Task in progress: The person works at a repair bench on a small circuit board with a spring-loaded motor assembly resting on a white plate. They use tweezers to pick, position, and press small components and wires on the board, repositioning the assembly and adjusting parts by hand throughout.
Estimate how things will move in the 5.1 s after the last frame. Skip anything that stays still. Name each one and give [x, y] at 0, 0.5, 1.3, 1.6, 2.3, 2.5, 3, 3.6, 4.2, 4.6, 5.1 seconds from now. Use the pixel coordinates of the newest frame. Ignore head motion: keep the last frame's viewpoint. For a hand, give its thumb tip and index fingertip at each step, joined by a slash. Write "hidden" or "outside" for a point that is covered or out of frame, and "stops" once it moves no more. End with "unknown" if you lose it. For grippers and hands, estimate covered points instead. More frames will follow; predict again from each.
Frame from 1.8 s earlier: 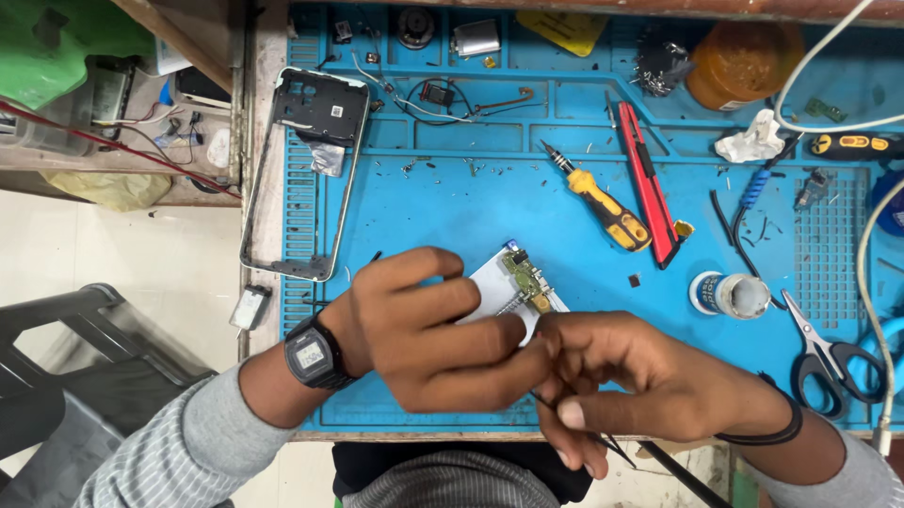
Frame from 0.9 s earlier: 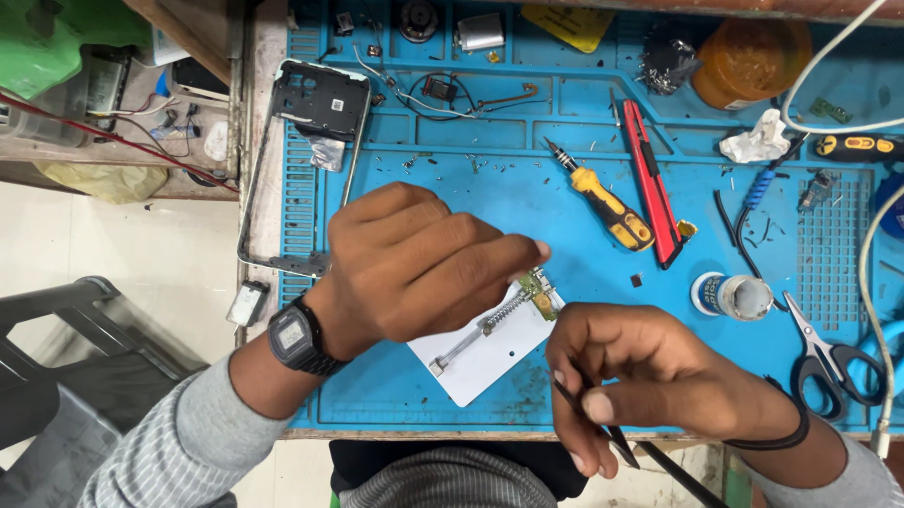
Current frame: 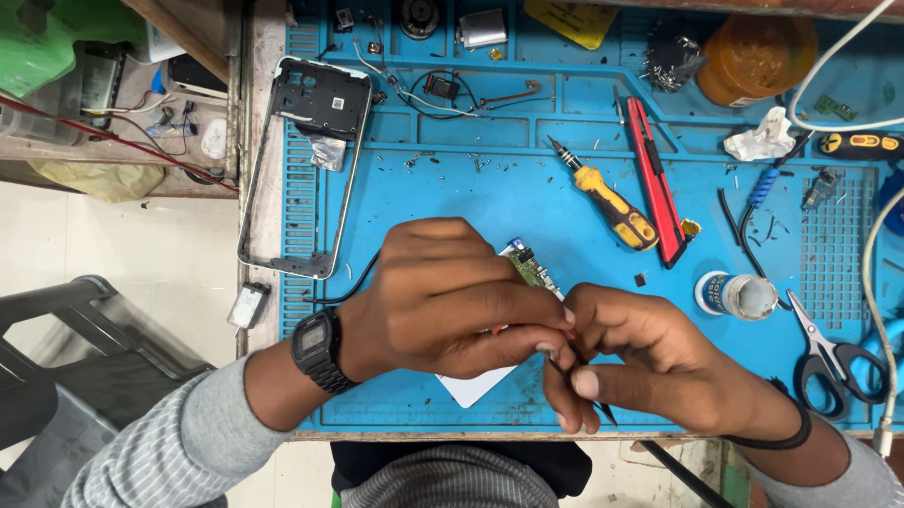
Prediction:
black tweezers: [586, 384] [593, 377] [608, 383] [602, 363] [610, 330] [610, 330] [623, 333] [627, 318] [620, 323] [624, 322] [646, 311]
short red wire: [503, 329] [548, 304] [545, 280] [539, 284] [544, 286] [544, 289] [560, 303] [570, 295] [572, 305] [573, 301] [580, 295]
left hand: [556, 336]/[554, 312] [565, 334]/[579, 316] [558, 296]/[571, 281] [552, 290]/[563, 288] [550, 307]/[564, 284] [551, 311]/[562, 291] [556, 322]/[565, 301] [564, 309]/[562, 288] [556, 320]/[562, 301] [556, 314]/[564, 291] [558, 313]/[564, 289]
right hand: [578, 381]/[578, 372] [583, 372]/[575, 353] [610, 365]/[601, 354] [607, 345]/[598, 337] [604, 341]/[592, 318] [605, 345]/[591, 323] [586, 344]/[574, 307] [599, 332]/[612, 292] [589, 335]/[595, 305] [593, 332]/[596, 303] [610, 313]/[627, 286]

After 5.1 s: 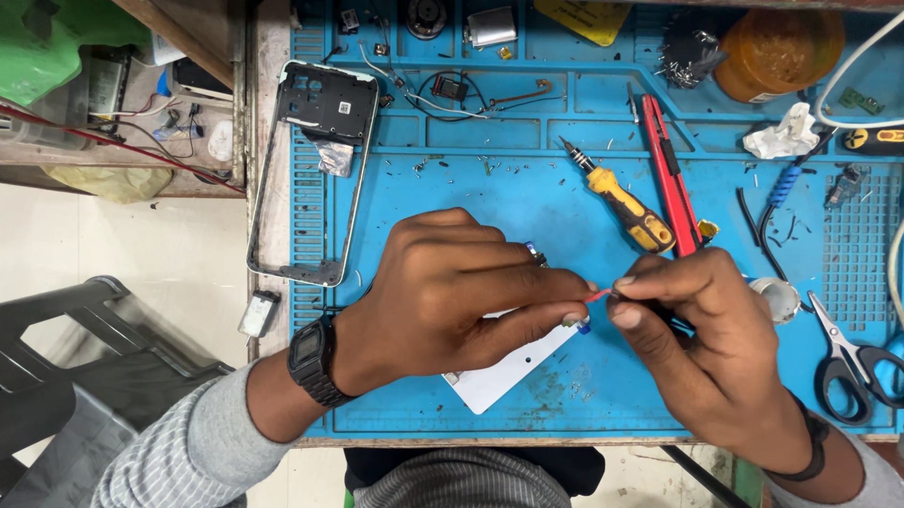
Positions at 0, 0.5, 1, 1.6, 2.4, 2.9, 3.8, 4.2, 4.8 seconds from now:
short red wire: [593, 298] [578, 290] [545, 288] [562, 328] [593, 301] [559, 317] [570, 261] [564, 292] [531, 252]
left hand: [571, 318]/[578, 294] [552, 325]/[550, 322] [551, 297]/[535, 298] [551, 306]/[542, 299] [563, 333]/[562, 319] [559, 314]/[542, 301] [564, 312]/[550, 302] [564, 289]/[550, 287] [550, 269]/[535, 264]
right hand: [624, 315]/[641, 288] [598, 288]/[609, 284] [600, 316]/[608, 317] [596, 349]/[608, 349] [622, 292]/[628, 294] [599, 321]/[600, 327] [607, 271]/[594, 265] [584, 299]/[588, 298] [591, 282]/[565, 278]

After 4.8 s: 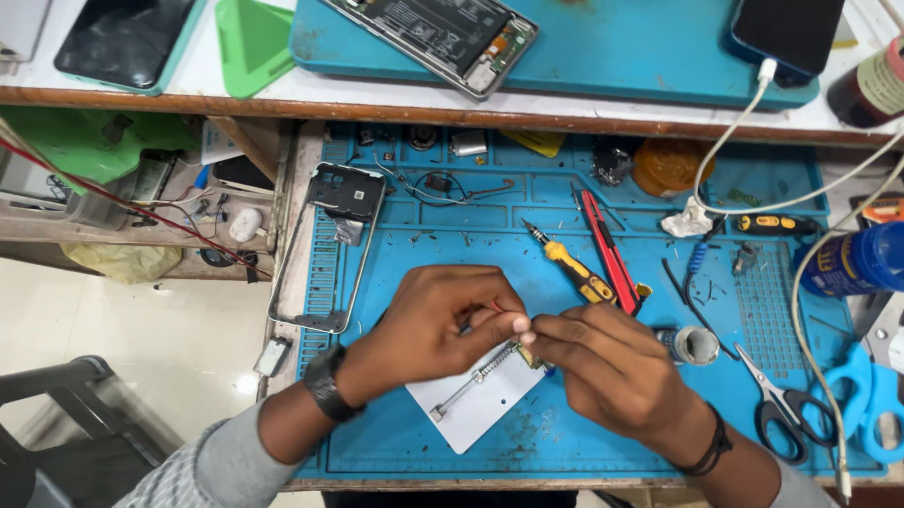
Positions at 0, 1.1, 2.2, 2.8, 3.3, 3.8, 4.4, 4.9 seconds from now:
black tweezers: hidden [585, 316] [597, 333] [597, 334] [608, 333] [597, 330] [601, 332] [606, 334]
short red wire: [506, 313] [520, 297] [521, 308] [522, 312] [526, 322] [547, 332] [506, 290] [525, 303]
left hand: [522, 327]/[510, 325] [519, 304]/[521, 294] [520, 312]/[519, 308] [522, 319]/[514, 313] [527, 330]/[526, 322] [537, 356]/[536, 343] [519, 293]/[511, 280] [522, 313]/[523, 303]
right hand: [559, 341]/[534, 333] [569, 317]/[578, 298] [564, 336]/[579, 309] [561, 337]/[575, 310] [574, 330]/[585, 303] [578, 321]/[574, 315] [553, 369]/[533, 362] [565, 330]/[586, 301]

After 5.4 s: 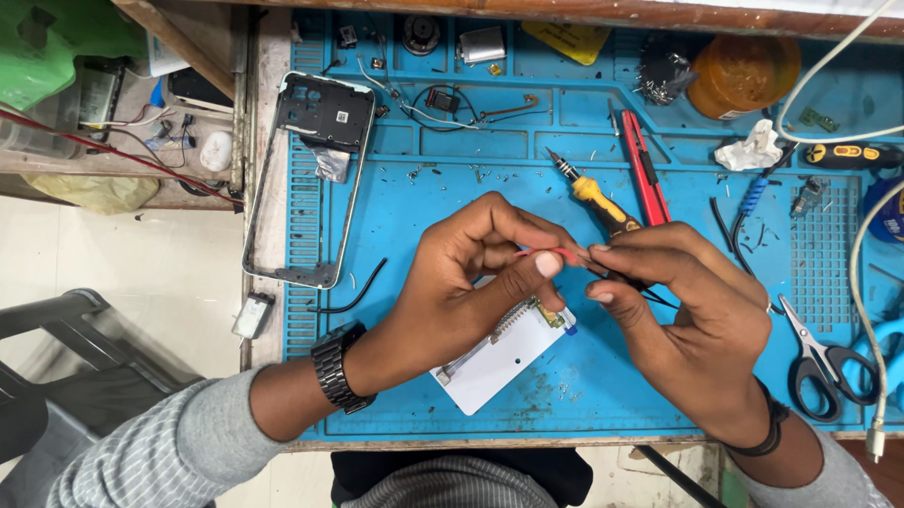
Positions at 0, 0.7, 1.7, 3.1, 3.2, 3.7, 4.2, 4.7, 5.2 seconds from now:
black tweezers: [630, 284] [631, 285] [628, 287] [608, 270] [608, 271] [608, 276] [608, 275] [608, 273] hidden
short red wire: [548, 253] [551, 254] [554, 259] [567, 276] [566, 278] [563, 285] [545, 310] [562, 289] [548, 327]
left hand: [547, 265]/[546, 253] [545, 266]/[545, 254] [544, 271]/[547, 259] [549, 300]/[552, 286] [552, 299]/[553, 285] [551, 307]/[556, 291] [554, 320]/[555, 312] [540, 334]/[533, 324] [548, 333]/[538, 320]
right hand: [587, 285]/[607, 248] [584, 285]/[606, 247] [583, 288]/[606, 250] [612, 253]/[606, 260] [608, 265]/[594, 268] [618, 255]/[605, 254] [608, 274]/[584, 273] [615, 248]/[605, 255] [604, 321]/[593, 335]

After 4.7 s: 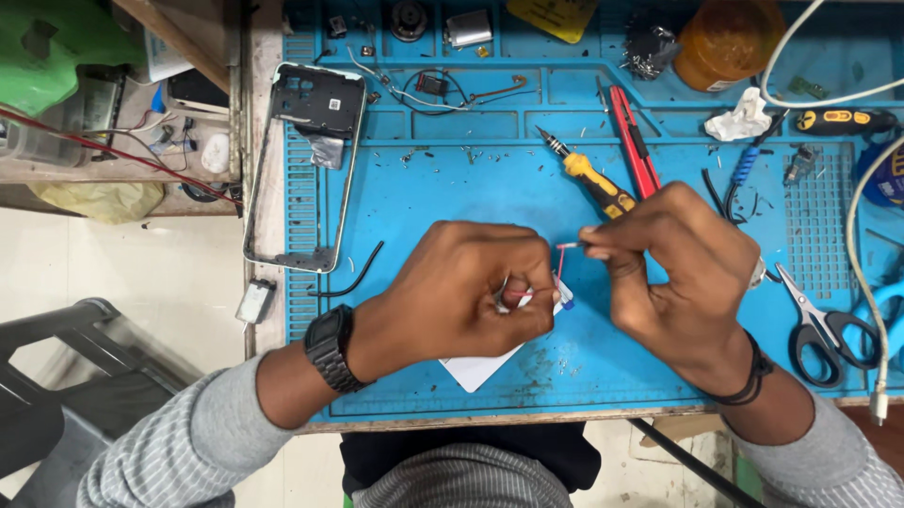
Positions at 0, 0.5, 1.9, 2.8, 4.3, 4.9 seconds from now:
short red wire: [559, 268] [547, 304] [545, 279] [567, 268] [574, 261] hidden
left hand: [540, 314]/[532, 303] [547, 310]/[537, 297] [544, 278]/[534, 272] [565, 300]/[550, 299] [576, 283]/[555, 279] [550, 268]/[550, 254]
right hand: [611, 225]/[600, 232] [602, 297]/[592, 309] [591, 282]/[587, 283] [591, 247]/[588, 245] [593, 252]/[613, 248] [582, 244]/[587, 243]

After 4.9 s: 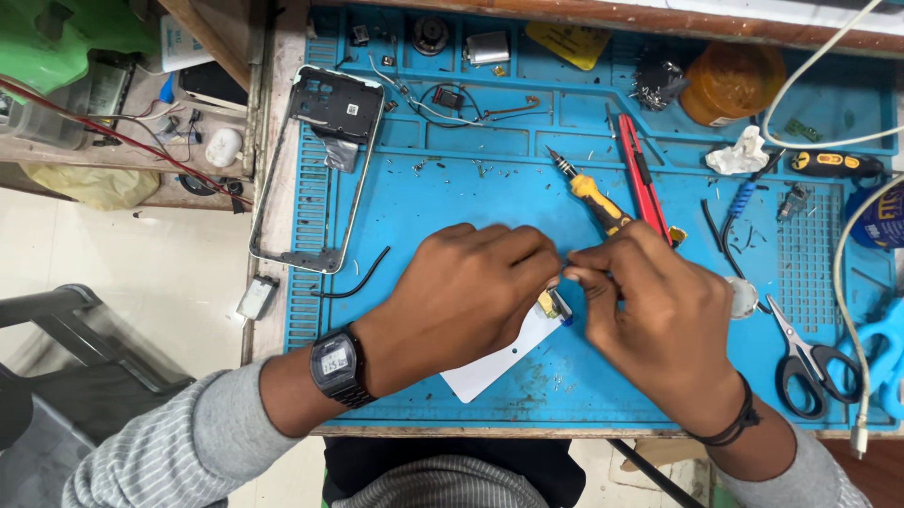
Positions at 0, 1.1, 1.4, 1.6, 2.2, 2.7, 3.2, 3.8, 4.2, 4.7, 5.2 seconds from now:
black tweezers: hidden [594, 327] [605, 290] [595, 253] [599, 270] [592, 277] [586, 283] [631, 314] [575, 270] [625, 306] [581, 286]
short red wire: hidden [545, 329] [558, 286] [557, 253] [564, 271] [537, 342] [553, 283] [573, 322] [537, 262] [572, 301] hidden
left hand: [548, 286]/[549, 271] [552, 307]/[549, 301] [564, 316]/[556, 300] [531, 290]/[530, 281] [562, 307]/[545, 293] [552, 340]/[546, 328] [556, 315]/[547, 304] [555, 340]/[547, 320] [521, 279]/[510, 279] [564, 316]/[545, 308] [519, 300]/[499, 312]
right hand: [580, 264]/[585, 263] [588, 326]/[586, 315] [595, 280]/[605, 267] [601, 251]/[601, 242] [595, 273]/[604, 258] [578, 346]/[581, 337] [576, 287]/[585, 271] [601, 325]/[586, 315] [572, 277]/[576, 264] [599, 312]/[587, 308] [564, 287]/[566, 277]

